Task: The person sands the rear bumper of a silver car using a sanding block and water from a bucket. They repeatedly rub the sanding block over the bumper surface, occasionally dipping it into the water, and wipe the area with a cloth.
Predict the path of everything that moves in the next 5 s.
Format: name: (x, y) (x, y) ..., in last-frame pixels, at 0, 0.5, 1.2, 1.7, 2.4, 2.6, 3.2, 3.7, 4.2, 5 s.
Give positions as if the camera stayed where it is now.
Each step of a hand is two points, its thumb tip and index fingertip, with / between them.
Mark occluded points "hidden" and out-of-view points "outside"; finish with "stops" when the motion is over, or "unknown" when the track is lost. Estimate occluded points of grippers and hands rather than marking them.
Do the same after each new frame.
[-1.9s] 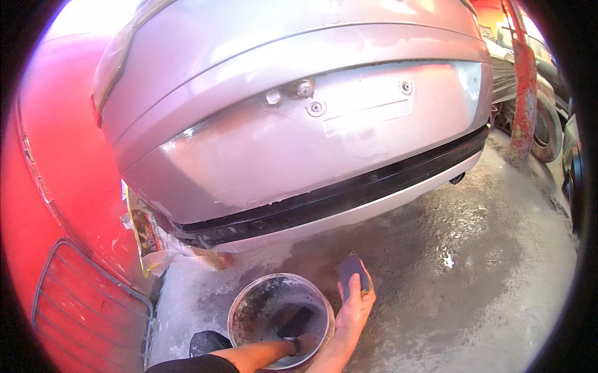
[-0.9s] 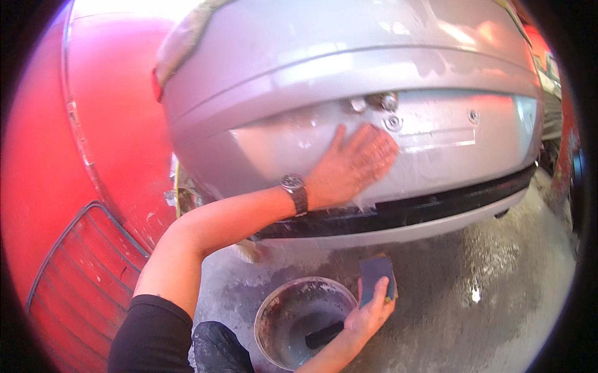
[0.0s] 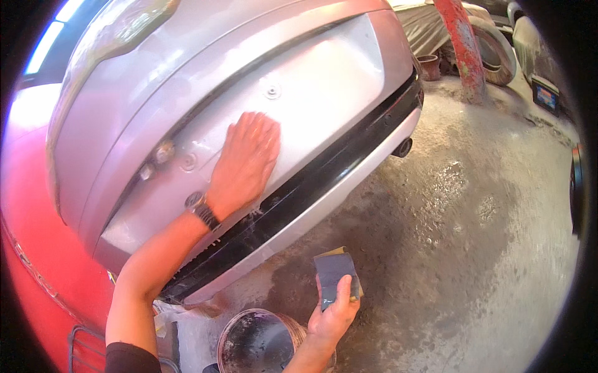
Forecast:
gray sandpaper pad with yellow backing: (336, 276) (347, 277) (262, 302) hidden hidden hidden (167, 245) (152, 240) (153, 218) (171, 192)
pink cloth: (257, 134) (294, 156) (125, 237) (88, 214) (73, 196) (79, 193) (71, 182) (74, 175) stops
left hand: (270, 161)/(277, 123) (296, 181)/(314, 165) (134, 249)/(135, 231) (91, 226)/(91, 221) (73, 186)/(68, 176) (76, 186)/(69, 175) (77, 186)/(71, 173) (80, 182)/(76, 166) stops
right hand: (347, 278)/(342, 267) (360, 278)/(355, 268) (260, 302)/(265, 295) (302, 332)/(306, 329) (310, 362)/(315, 357) (307, 345)/(310, 344) (167, 256)/(155, 233) (150, 264)/(144, 237) (148, 235)/(140, 211) (165, 211)/(161, 189)

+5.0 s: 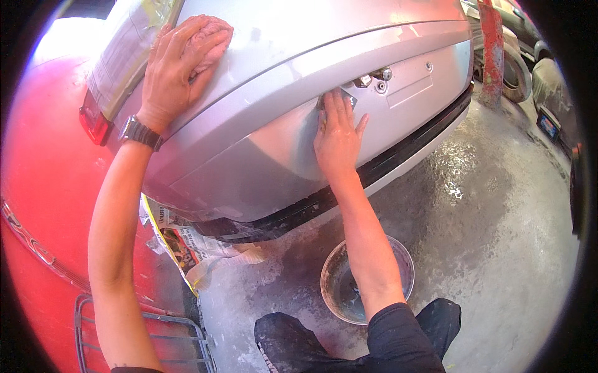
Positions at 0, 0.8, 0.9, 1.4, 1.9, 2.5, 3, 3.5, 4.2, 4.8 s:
gray sandpaper pad with yellow backing: (337, 106) (330, 110) (302, 128) (341, 106) (315, 122) (320, 113) (285, 135) (285, 130) (326, 108) (318, 114)
right hand: (315, 124)/(321, 100) (304, 128)/(313, 99) (292, 141)/(295, 111) (313, 124)/(319, 97) (305, 139)/(309, 108) (307, 132)/(308, 103) (268, 149)/(277, 118) (264, 131)/(292, 103) (293, 114)/(316, 90) (295, 122)/(309, 96)

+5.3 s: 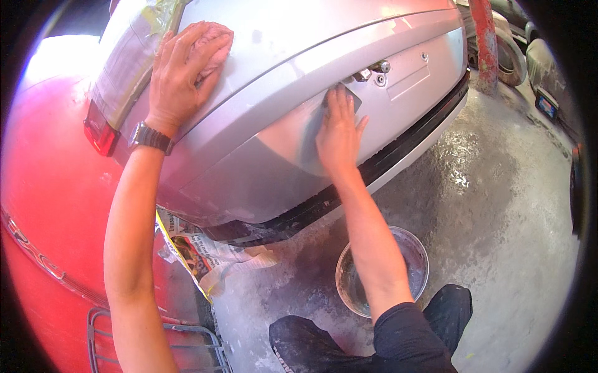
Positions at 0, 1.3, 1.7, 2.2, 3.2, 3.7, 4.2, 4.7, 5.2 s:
gray sandpaper pad with yellow backing: (342, 104) (305, 126) (299, 132) (273, 146) (291, 180) (315, 179) (314, 178) (314, 180) (318, 171)
pink cloth: (209, 49) (190, 58) (196, 54) (205, 53) (204, 56) (209, 52) (210, 52) (208, 56) (213, 49)
left hand: (214, 65)/(228, 38) (193, 75)/(197, 45) (205, 72)/(215, 44) (218, 68)/(226, 39) (211, 69)/(224, 42) (213, 65)/(220, 40) (212, 66)/(222, 42) (214, 69)/(220, 42) (226, 66)/(231, 42)
right hand: (324, 124)/(328, 96) (282, 142)/(288, 112) (271, 156)/(281, 122) (255, 156)/(267, 127) (273, 186)/(287, 161) (295, 188)/(307, 163) (294, 188)/(307, 163) (297, 188)/(309, 164) (290, 181)/(303, 154)

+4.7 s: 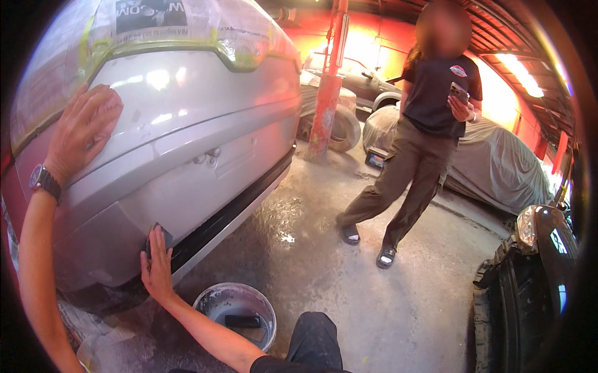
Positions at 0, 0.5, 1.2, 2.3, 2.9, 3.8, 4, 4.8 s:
gray sandpaper pad with yellow backing: (159, 242) (163, 234) (146, 209) (151, 230) (145, 217) (156, 197) (159, 221) (136, 201)
pink cloth: (101, 112) (109, 110) (113, 119) (106, 114) stops
left hand: (100, 127)/(114, 104) (112, 129)/(123, 109) (115, 137)/(133, 115) (106, 132)/(122, 115) stops
right hand: (145, 250)/(154, 228) (141, 242)/(151, 218) (135, 222)/(141, 198) (130, 244)/(137, 216) (128, 233)/(137, 206) (138, 220)/(148, 188) (145, 234)/(151, 203) (125, 200)/(139, 177)

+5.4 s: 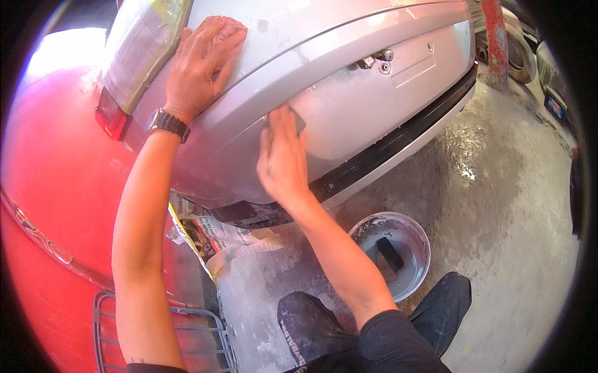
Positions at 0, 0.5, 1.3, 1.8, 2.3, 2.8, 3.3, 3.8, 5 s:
gray sandpaper pad with yellow backing: (286, 124) (320, 147) (307, 150) (404, 199) hidden hidden hidden hidden (399, 230)
pink cloth: (222, 42) (219, 40) (216, 41) (214, 63) (222, 54) (231, 45) stops
left hand: (232, 52)/(243, 32) (230, 53)/(240, 32) (225, 52)/(236, 31) (230, 49)/(232, 31) (236, 39)/(242, 22) (247, 59)/(252, 37) (251, 62)/(253, 38) (250, 64)/(253, 41) (237, 62)/(256, 41)
right hand: (270, 127)/(282, 98) (296, 164)/(305, 133) (282, 162)/(300, 135) (393, 194)/(390, 183) (381, 266)/(380, 255) (370, 259)/(364, 246) (376, 254)/(370, 240) (387, 263)/(378, 250) (382, 226)/(386, 215)

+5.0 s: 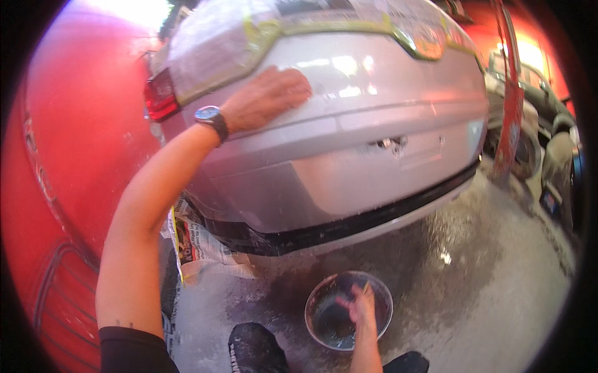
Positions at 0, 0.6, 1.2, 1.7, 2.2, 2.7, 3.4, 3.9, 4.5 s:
gray sandpaper pad with yellow backing: (367, 292) (313, 169) (317, 162) (314, 161) (298, 175) (310, 195) (302, 183) (319, 199) (320, 164)
right hand: (353, 285)/(359, 276) (286, 182)/(314, 158) (306, 172)/(322, 149) (303, 169)/(318, 143) (280, 186)/(300, 163) (293, 200)/(309, 179) (292, 184)/(308, 169) (303, 202)/(317, 187) (300, 160)/(320, 143)

